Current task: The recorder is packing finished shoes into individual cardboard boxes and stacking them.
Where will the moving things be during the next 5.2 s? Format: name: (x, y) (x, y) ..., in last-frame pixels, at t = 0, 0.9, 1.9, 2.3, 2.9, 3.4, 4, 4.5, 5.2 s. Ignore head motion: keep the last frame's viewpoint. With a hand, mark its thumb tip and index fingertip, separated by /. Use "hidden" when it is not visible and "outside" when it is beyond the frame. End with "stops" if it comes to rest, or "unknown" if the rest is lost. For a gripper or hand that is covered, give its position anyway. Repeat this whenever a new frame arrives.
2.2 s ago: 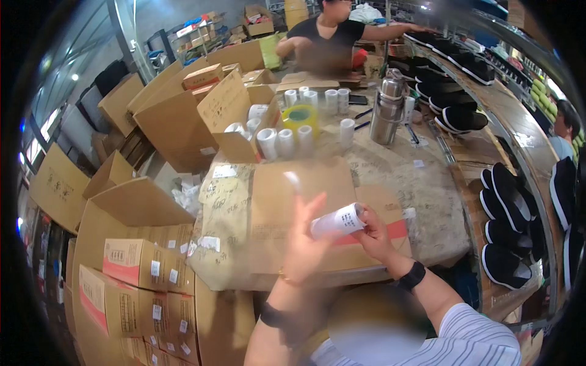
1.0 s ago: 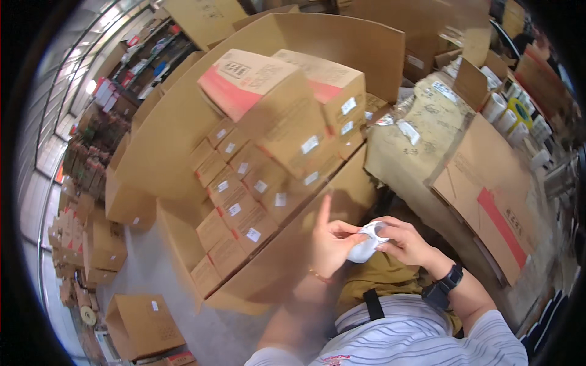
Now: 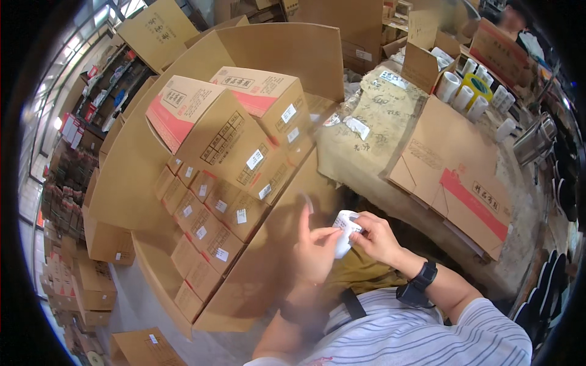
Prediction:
white label roll: (344, 232) (351, 227) (354, 229) (336, 233) (327, 243) (359, 227) (357, 225) (391, 226) (379, 220)
small white sticker: (309, 203) (171, 262) (185, 255) stops
small white sticker: hidden hidden hidden hidden hidden (197, 298) (188, 306) stops
left hand: (339, 234)/(300, 206) (200, 261)/(179, 264) (211, 253)/(199, 243) (329, 247)/(312, 220) (306, 259)/(298, 263) (193, 296)/(192, 303) (350, 236)/(339, 210) (381, 230)/(381, 217) (370, 240)/(371, 234)
right hand: (351, 238)/(348, 225) (359, 226)/(361, 218) (363, 233)/(360, 224) (351, 238)/(344, 232) (335, 250)/(333, 241) (366, 229)/(362, 224) (367, 238)/(364, 225) (394, 236)/(398, 223) (382, 232)/(389, 221)

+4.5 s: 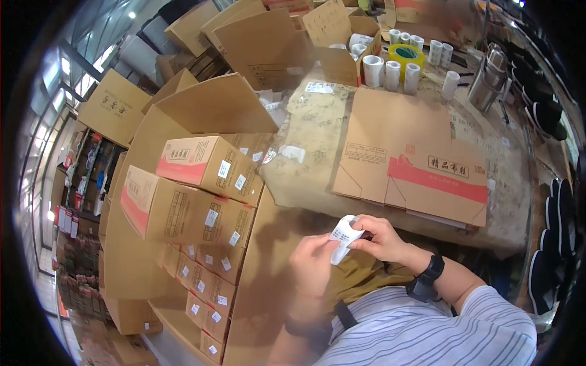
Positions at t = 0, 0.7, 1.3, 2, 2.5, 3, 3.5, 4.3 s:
white label roll: (344, 238) (327, 236) (275, 265) (275, 156) (279, 155) (275, 156) (272, 157) (281, 144)
left hand: (336, 244)/(331, 234) (327, 258)/(321, 254) (299, 267)/(263, 261) (171, 258)/(158, 263) (161, 259)/(160, 259) (179, 258)/(172, 261) (181, 256)/(175, 259) (249, 279)/(231, 265)
right hand: (350, 246)/(350, 234) (341, 244)/(345, 232) (309, 262)/(311, 250) (301, 149)/(304, 142) (304, 151)/(308, 143) (304, 151)/(308, 144) (301, 154)/(304, 148) (281, 151)/(281, 141)

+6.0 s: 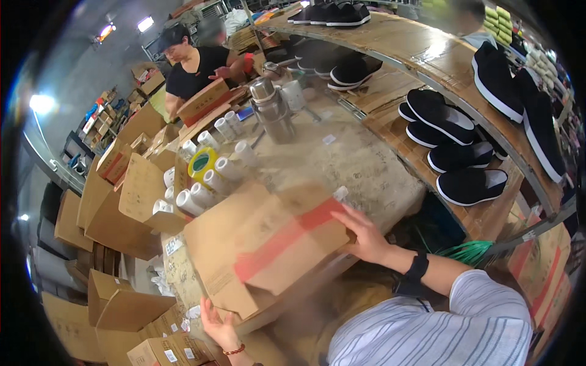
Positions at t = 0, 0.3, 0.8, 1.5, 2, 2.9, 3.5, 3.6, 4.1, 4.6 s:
brown shoebox with red stripe: (266, 245) (242, 258) (243, 235) (249, 251) (262, 246) (224, 246) (235, 227) (237, 220) (260, 226) (262, 231)
pair of black cloth shoes: (438, 119) (438, 119) (438, 119) (438, 119) (433, 114) (312, 194) (227, 238) (237, 240) (255, 235) hidden
left hand: (231, 314)/(203, 297) (182, 324)/(160, 303) (216, 259)/(182, 238) (206, 267)/(176, 245) (255, 273)/(239, 256) (267, 256)/(256, 241) (253, 267)/(255, 257) (245, 266)/(244, 260) (220, 259)/(194, 255) (257, 276)/(229, 237)
right hand: (337, 250)/(334, 214) (321, 226)/(299, 192) (248, 222)/(249, 219) (277, 197)/(273, 171) (441, 112)/(445, 101) (351, 202)/(333, 201) (263, 208)/(236, 207) (266, 217)/(254, 219) (289, 182)/(280, 173) (298, 223)/(252, 201)

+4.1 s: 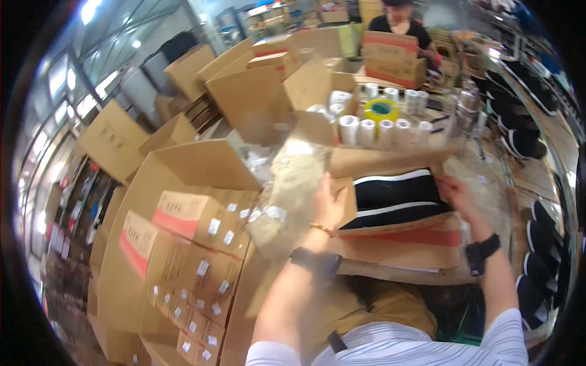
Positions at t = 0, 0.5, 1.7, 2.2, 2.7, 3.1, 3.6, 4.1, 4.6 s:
brown shoebox with red stripe: (392, 197) (392, 201) (199, 160) (206, 202) hidden hidden hidden hidden (222, 195)
left hand: (349, 193)/(332, 172) (369, 230)/(374, 184) (210, 166)/(187, 177) (239, 189)/(220, 178) (318, 213)/(307, 199) (323, 210)/(309, 196) (318, 210)/(305, 198) (311, 215)/(302, 200) (325, 218)/(315, 203)
right hand: (441, 185)/(439, 173) (430, 219)/(413, 174) (394, 205)/(395, 190) (385, 214)/(386, 203) (367, 218)/(372, 204) (365, 218)/(371, 204) (362, 216)/(365, 207) (366, 221)/(369, 210) (375, 196)/(376, 184)

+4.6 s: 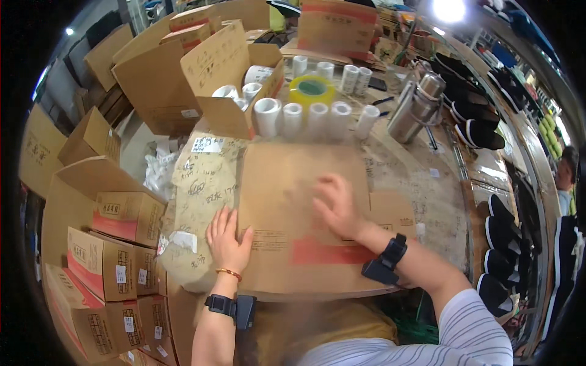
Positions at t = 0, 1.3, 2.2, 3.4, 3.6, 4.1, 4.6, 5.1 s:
thick white label roll: (268, 118) (248, 221) (268, 112) stops
brown shoebox with red stripe: (316, 220) (316, 220) (316, 220) (312, 221) (285, 222) (324, 207) (334, 203) (323, 215)
left hand: (249, 231)/(233, 212) (243, 220)/(234, 202) (150, 219)/(149, 213) (234, 272)/(216, 240) (228, 267)/(212, 244) (237, 179)/(256, 174) (289, 213)/(269, 165) (274, 212)/(269, 171)
right hand: (312, 204)/(312, 188) (261, 230)/(265, 217) (271, 117)/(274, 109) (382, 288)/(407, 253) (379, 294)/(389, 271) (403, 243)/(407, 222) (423, 183)/(433, 166) (393, 204)/(413, 176)

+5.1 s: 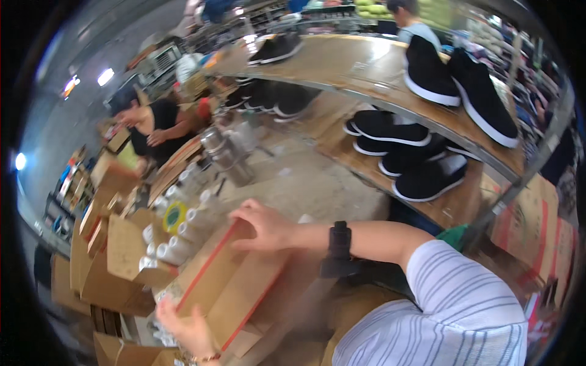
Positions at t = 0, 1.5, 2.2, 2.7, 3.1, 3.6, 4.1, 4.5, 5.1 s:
brown shoebox with red stripe: (229, 284) (213, 277) (207, 302) (211, 278) (219, 297) (219, 297) (222, 293) (222, 296) outside
pair of black cloth shoes: (389, 130) (326, 209) (194, 238) (237, 276) hidden hidden hidden hidden hidden
left hand: (194, 307)/(167, 294) (246, 304)/(238, 289) (239, 300)/(238, 291) (216, 296)/(176, 300) (221, 318)/(210, 301) (252, 308)/(215, 285) (248, 310)/(214, 283) (255, 318)/(232, 296) outside
right hand: (242, 245)/(237, 217) (329, 217)/(316, 214) (214, 236)/(213, 234) (249, 227)/(251, 220) (275, 250)/(235, 235) (265, 266)/(235, 247) (260, 269)/(233, 249) (251, 239)/(235, 197) outside

